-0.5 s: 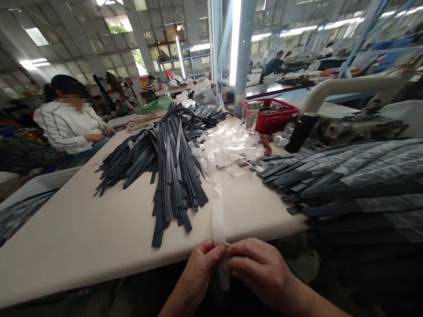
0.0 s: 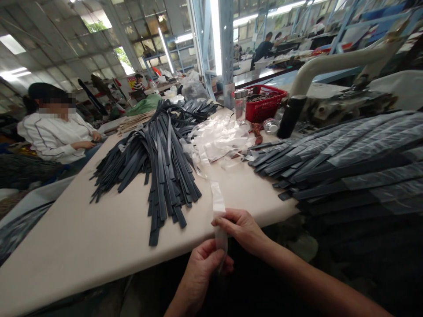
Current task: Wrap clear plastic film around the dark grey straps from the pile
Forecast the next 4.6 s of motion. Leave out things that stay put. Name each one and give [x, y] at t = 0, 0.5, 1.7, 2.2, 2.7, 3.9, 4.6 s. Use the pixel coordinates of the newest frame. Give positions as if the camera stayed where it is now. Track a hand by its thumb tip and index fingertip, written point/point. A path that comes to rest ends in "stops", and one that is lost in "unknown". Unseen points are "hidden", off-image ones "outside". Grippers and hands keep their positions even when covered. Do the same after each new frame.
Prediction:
clear plastic film sleeve: [219, 216] [217, 217] [194, 233] [141, 279] outside [118, 308] outside
dark grey strap: hidden hidden hidden hidden [146, 254] [135, 298] [106, 311]
left hand: [225, 248]/[228, 245] [234, 258]/[234, 258] unknown
right hand: [215, 221]/[212, 228] [213, 222]/[222, 234] [221, 171]/[218, 168] [181, 217]/[174, 219] [145, 250]/[138, 260] [144, 288]/[123, 282] [120, 296]/[98, 299]

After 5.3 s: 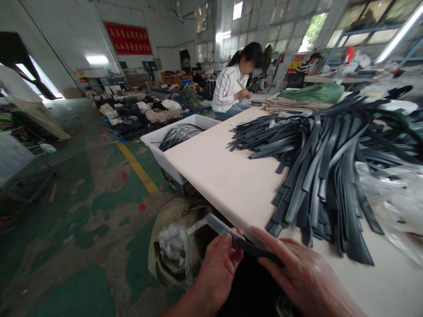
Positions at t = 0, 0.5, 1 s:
clear plastic film sleeve: [213, 222] [222, 226] [237, 240]
dark grey strap: [247, 247] [259, 250] [267, 280]
left hand: [228, 235]/[232, 233] [235, 237]/[238, 235] [240, 244]/[245, 243]
right hand: [269, 251]/[255, 230] [280, 255]/[265, 235] unknown

